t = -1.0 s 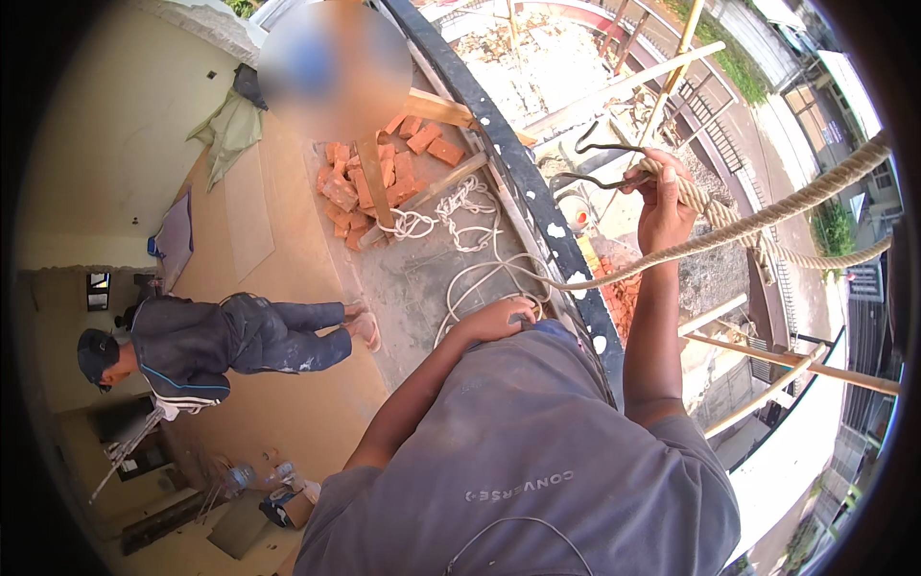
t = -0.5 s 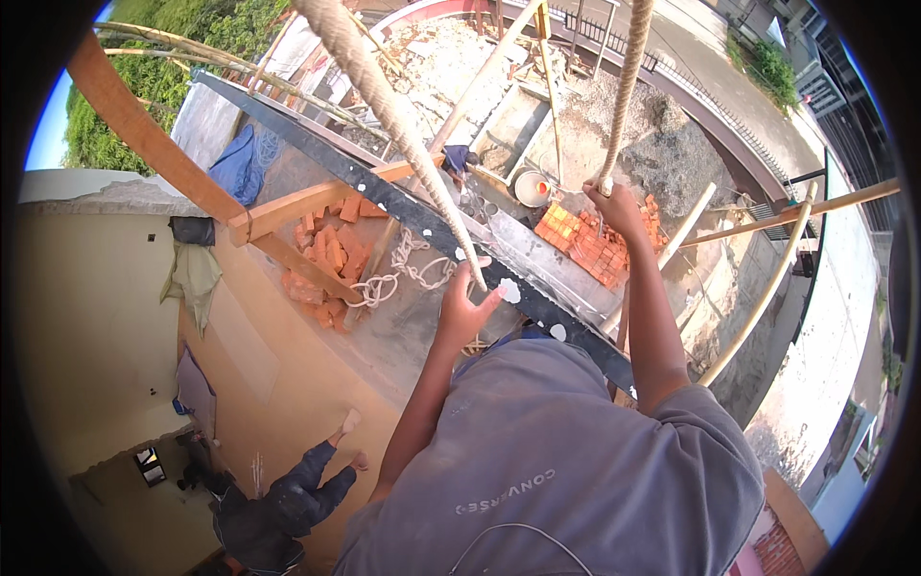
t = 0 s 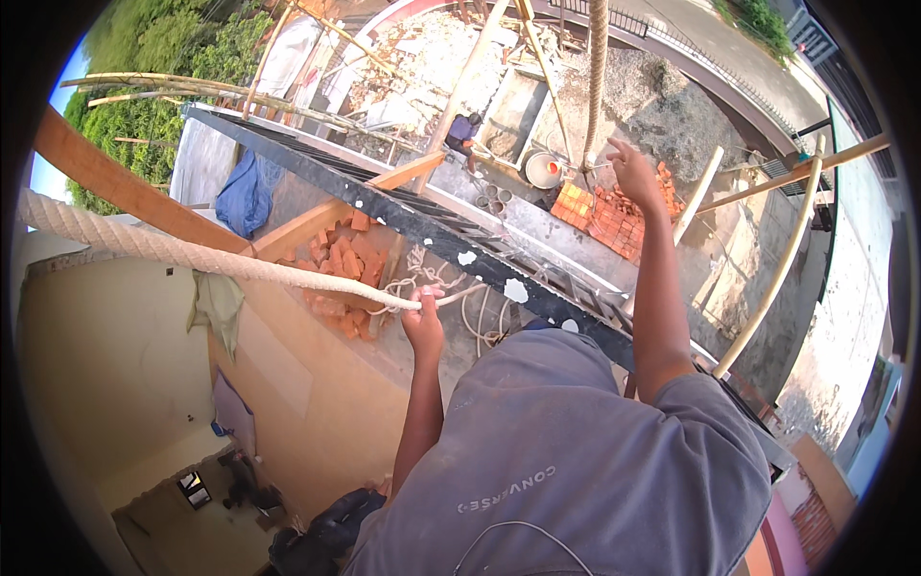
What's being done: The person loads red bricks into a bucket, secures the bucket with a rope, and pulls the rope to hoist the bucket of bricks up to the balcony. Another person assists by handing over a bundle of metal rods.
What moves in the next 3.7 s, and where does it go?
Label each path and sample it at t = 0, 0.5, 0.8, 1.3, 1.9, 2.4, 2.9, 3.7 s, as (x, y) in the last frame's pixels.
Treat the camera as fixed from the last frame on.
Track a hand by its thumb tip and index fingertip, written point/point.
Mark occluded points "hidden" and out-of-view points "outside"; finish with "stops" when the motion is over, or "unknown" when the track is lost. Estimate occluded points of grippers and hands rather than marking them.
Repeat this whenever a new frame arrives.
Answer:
thick beige rope with metal hook: (324, 282) (321, 325) (315, 359) (313, 331) (301, 275) (336, 194) (363, 196) (337, 176)
left hand: (427, 290)/(439, 294) (425, 310)/(430, 323) (396, 330)/(405, 343) (401, 317)/(410, 331) (367, 282)/(372, 282) (342, 243)/(343, 242) (344, 260)/(348, 264) (356, 235)/(340, 236)
right hand: (613, 157)/(610, 134) (531, 19)/(556, 60) (530, 124)/(534, 110) (533, 151)/(539, 155) (534, 172)/(536, 172) (523, 158)/(528, 181) (461, 179)/(471, 197) (516, 231)/(527, 224)

